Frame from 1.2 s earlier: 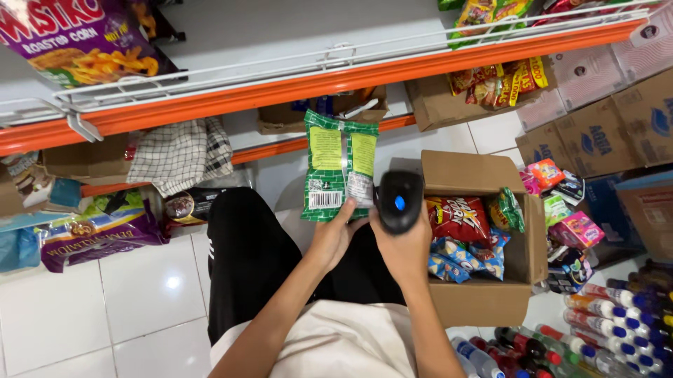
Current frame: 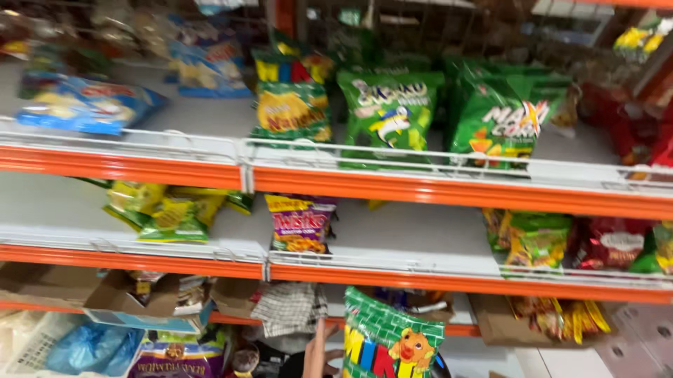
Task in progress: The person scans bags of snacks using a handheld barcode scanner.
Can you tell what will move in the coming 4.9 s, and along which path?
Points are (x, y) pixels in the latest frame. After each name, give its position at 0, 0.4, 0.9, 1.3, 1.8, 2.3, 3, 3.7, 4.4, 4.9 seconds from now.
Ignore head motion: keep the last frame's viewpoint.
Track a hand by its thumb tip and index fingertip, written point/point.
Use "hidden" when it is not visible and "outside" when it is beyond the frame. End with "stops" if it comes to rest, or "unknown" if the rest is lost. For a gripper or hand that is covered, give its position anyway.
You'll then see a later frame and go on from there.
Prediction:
green Miku snack bag: (390, 344) (291, 210) (276, 37) (277, 48) (285, 50) hidden hidden hidden hidden hidden
black handheld barcode scanner: (441, 367) (390, 233) (312, 106) (299, 109) (356, 181) outside outside outside outside outside
green Miku snack bag: outside outside outside outside outside outside outside outside (459, 376) (425, 374)
left hand: (344, 342)/(331, 310) (285, 239)/(260, 198) (267, 59)/(238, 20) (278, 72)/outside (272, 99)/(240, 56) outside outside outside outside/(447, 366) outside/(414, 364)
right hand: (370, 323)/(386, 287) (352, 253)/(369, 231) (281, 132)/(302, 115) (274, 131)/(291, 105) (328, 188)/(351, 161) outside outside outside outside outside

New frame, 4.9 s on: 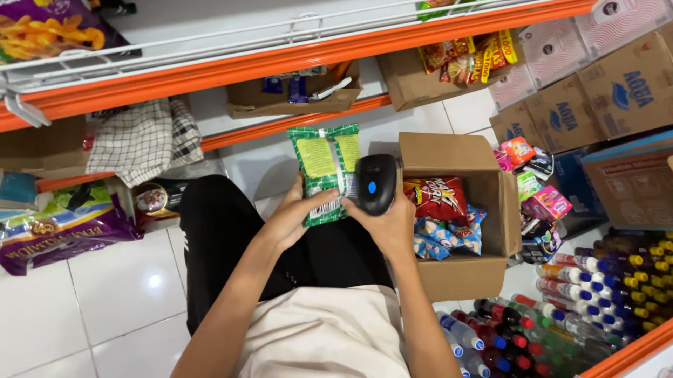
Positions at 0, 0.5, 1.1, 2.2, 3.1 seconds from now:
black handheld barcode scanner: (375, 184) (355, 180) (329, 253) (319, 264) (312, 267)
green Miku snack bag: (327, 173) (309, 162) (289, 163) (280, 161) (275, 158)
left hand: (333, 193)/(319, 168) (319, 190)/(325, 175) (311, 191)/(317, 177) (307, 190)/(309, 174) (305, 188)/(305, 170)
right hand: (345, 201)/(372, 179) (322, 194)/(348, 182) (308, 274)/(311, 266) (297, 287)/(300, 282) (291, 293)/(298, 289)

